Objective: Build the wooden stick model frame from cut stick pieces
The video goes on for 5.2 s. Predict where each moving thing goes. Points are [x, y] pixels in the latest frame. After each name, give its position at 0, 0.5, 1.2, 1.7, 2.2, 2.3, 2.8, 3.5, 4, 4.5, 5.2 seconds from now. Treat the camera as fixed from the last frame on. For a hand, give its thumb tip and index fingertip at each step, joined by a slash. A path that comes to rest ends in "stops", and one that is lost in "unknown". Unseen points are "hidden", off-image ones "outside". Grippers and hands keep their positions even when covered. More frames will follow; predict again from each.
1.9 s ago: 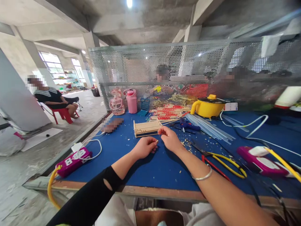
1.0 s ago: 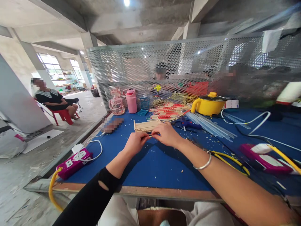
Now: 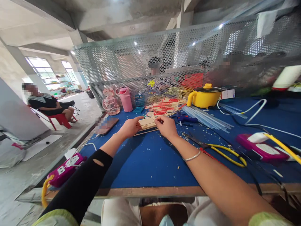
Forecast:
wooden stick model frame: [148, 124] [146, 124] [144, 116] [143, 129] [140, 122] [140, 123] [142, 125] [144, 125] stops
left hand: [141, 128]/[144, 118] [142, 127]/[142, 117] [142, 120]/[138, 114] [140, 121]/[141, 123] [142, 125]/[142, 123] [142, 126]/[141, 124] [140, 124]/[143, 127] [145, 126]/[150, 126] [148, 128]/[150, 127] [150, 129]/[152, 128] [142, 127]/[149, 127]
right hand: [156, 121]/[154, 122] [144, 127]/[144, 125] [157, 111]/[157, 113] [151, 118]/[151, 120] [151, 124]/[150, 125] [150, 125]/[149, 126] [150, 124]/[152, 127] [150, 129]/[149, 132] stops

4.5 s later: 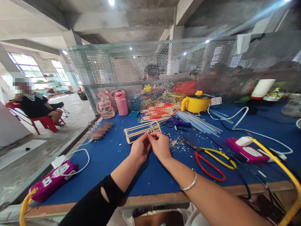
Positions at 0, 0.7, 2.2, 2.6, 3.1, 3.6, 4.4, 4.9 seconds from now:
wooden stick model frame: [142, 132] [143, 131] [141, 131] [140, 130] [141, 131] [141, 131] [139, 131] [146, 117]
left hand: [147, 134]/[148, 133] [139, 131]/[146, 131] [144, 131]/[145, 131] [145, 132]/[145, 131] [144, 133]/[145, 133] [143, 135]/[143, 134] [143, 135]/[143, 134] [138, 132]/[137, 133]
right hand: [149, 135]/[148, 137] [148, 134]/[146, 136] [165, 121]/[167, 126] [171, 120]/[170, 121] [169, 123]/[168, 126] [171, 132]/[169, 126] [154, 135]/[146, 131] [150, 120]/[146, 127]

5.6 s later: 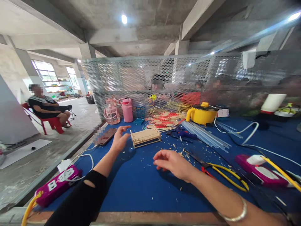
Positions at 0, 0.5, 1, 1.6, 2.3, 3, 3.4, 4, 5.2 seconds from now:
left hand: [129, 134]/[127, 132] [139, 140]/[137, 139] [130, 130]/[127, 132] [136, 136]/[128, 136] [129, 132]/[132, 132] [154, 153]/[152, 154] [136, 141]/[137, 132] [141, 147]/[141, 141] [130, 129]/[134, 126]
right hand: [154, 159]/[155, 158] [167, 141]/[167, 140] [164, 132]/[163, 128] [166, 140]/[164, 133] [161, 153]/[159, 154] [155, 150]/[154, 153] [155, 145]/[154, 147] [144, 139]/[144, 140] [144, 140]/[144, 142]

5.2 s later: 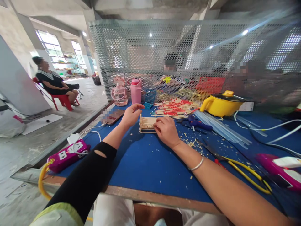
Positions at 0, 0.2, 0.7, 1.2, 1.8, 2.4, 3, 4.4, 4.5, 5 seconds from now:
dark blue hot glue gun: [198, 124] [198, 124] [198, 124] [198, 124] [196, 123] [212, 112] [190, 126] [204, 128] [205, 129] [207, 127]
teal wire rack: [150, 98] [150, 98] [150, 98] [150, 98] [150, 98] [150, 98] [149, 96] [208, 113] stops
left hand: [140, 113]/[144, 109] [137, 111]/[139, 110] [170, 138]/[169, 136] [176, 146]/[174, 148] [174, 145]/[170, 156] [155, 98]/[152, 98] [150, 104]/[147, 103] [197, 137]/[194, 138] [193, 144]/[192, 150] [159, 123]/[158, 128]
right hand: [154, 125]/[154, 127] [163, 118]/[162, 121] [175, 137]/[174, 143] [179, 163]/[183, 169] [196, 124]/[197, 121] [205, 115]/[203, 118] [195, 131]/[190, 126] [219, 129]/[205, 124] [219, 131]/[204, 123] [196, 135]/[194, 135]

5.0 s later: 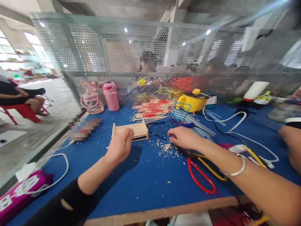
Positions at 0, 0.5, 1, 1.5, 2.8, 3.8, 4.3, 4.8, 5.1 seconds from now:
wooden stick model frame: [132, 131] [130, 131] [128, 127] [126, 132] [143, 142] [143, 142] [142, 143] [142, 144] [144, 145]
left hand: [131, 133]/[132, 138] [113, 139]/[107, 134] [115, 133]/[106, 130] [109, 138]/[102, 133] unknown
right hand: [170, 136]/[169, 136] [143, 132]/[144, 129] [142, 128]/[142, 130] [159, 138]/[159, 137] [171, 149]/[168, 147] [146, 131]/[146, 134] [142, 133]/[145, 135] [144, 133]/[149, 139] [144, 135]/[151, 143]

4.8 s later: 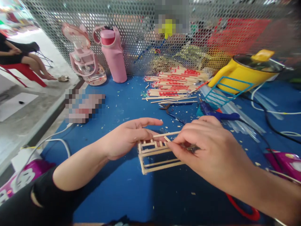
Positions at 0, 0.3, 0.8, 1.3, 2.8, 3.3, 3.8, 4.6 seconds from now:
wooden stick model frame: [166, 153] [170, 155] [169, 155] [168, 154] [166, 137] [165, 147] [158, 145] [158, 141]
short cut wooden stick piece: [167, 139] [170, 142] [167, 142] hidden [178, 150] [164, 152] hidden hidden
left hand: [156, 136]/[162, 123] [161, 145]/[167, 129] [161, 138]/[165, 129] [170, 146]/[168, 126] [171, 153]/[161, 137] [169, 160]/[158, 140] [163, 152]/[162, 147] [161, 146]/[161, 147]
right hand: [172, 139]/[181, 150] [174, 143]/[184, 158] [171, 146]/[177, 158] [170, 148]/[175, 156] [191, 151]/[188, 151] [176, 144]/[170, 148] [172, 146]/[162, 146] [174, 150]/[172, 128]

